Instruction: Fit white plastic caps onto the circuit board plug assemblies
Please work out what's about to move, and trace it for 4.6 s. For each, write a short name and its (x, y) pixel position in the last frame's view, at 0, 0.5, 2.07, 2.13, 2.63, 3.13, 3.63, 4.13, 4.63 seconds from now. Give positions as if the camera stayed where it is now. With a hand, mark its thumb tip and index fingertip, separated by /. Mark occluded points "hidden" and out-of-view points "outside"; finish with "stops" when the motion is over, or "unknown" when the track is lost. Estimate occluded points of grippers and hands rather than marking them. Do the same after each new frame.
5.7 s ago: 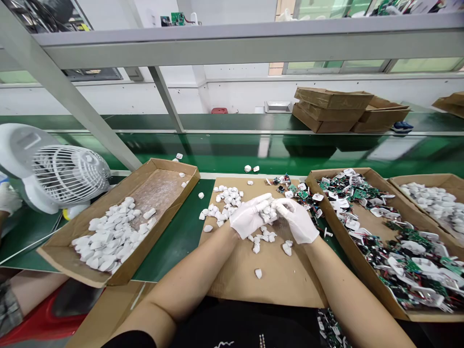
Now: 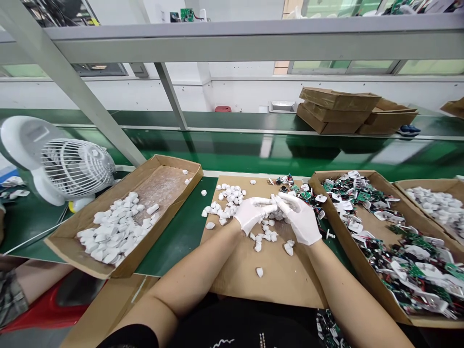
left hand: (277, 207)/(277, 199) (269, 195)/(272, 195) (275, 205)/(276, 202) (275, 204)/(277, 201) (278, 210)/(279, 206) (276, 206)/(277, 203) (282, 210)/(283, 206) (277, 206)/(280, 204) (278, 213)/(279, 208)
right hand: (278, 200)/(278, 194) (282, 199)/(277, 196) (268, 219)/(281, 211) (269, 219)/(283, 213) (284, 231)/(293, 225) unknown

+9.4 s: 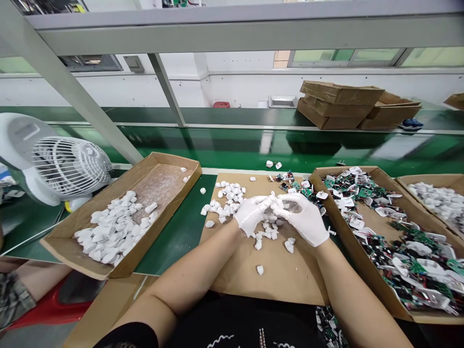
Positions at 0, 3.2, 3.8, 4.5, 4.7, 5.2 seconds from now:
right hand: (276, 208)/(279, 197) (287, 206)/(279, 195) (282, 200)/(279, 193) (272, 212)/(276, 201) (275, 207)/(275, 202) (288, 204)/(281, 194)

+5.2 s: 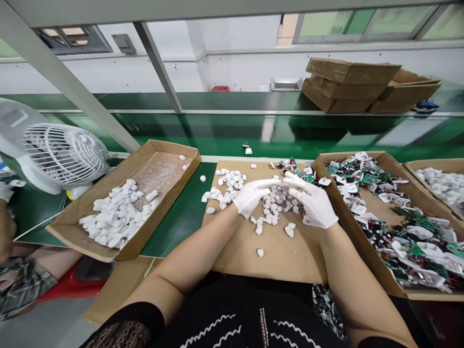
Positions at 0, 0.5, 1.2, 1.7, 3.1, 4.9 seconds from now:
left hand: (277, 189)/(282, 184) (275, 185)/(281, 185) (281, 198)/(280, 190) unknown
right hand: (289, 190)/(283, 181) (287, 237)/(290, 232) (285, 191)/(284, 188) (282, 196)/(282, 193) (275, 198)/(277, 197) unknown

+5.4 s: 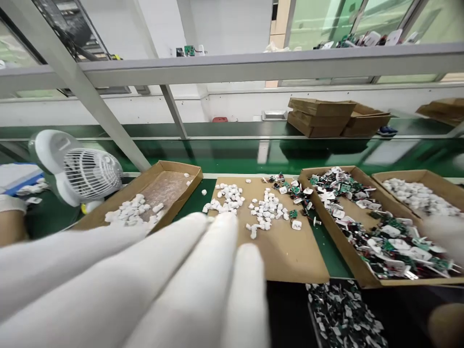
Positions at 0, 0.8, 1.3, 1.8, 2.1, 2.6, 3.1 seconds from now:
handful of white plastic caps: (268, 208) (268, 208) (268, 208) (268, 208) (272, 211) stops

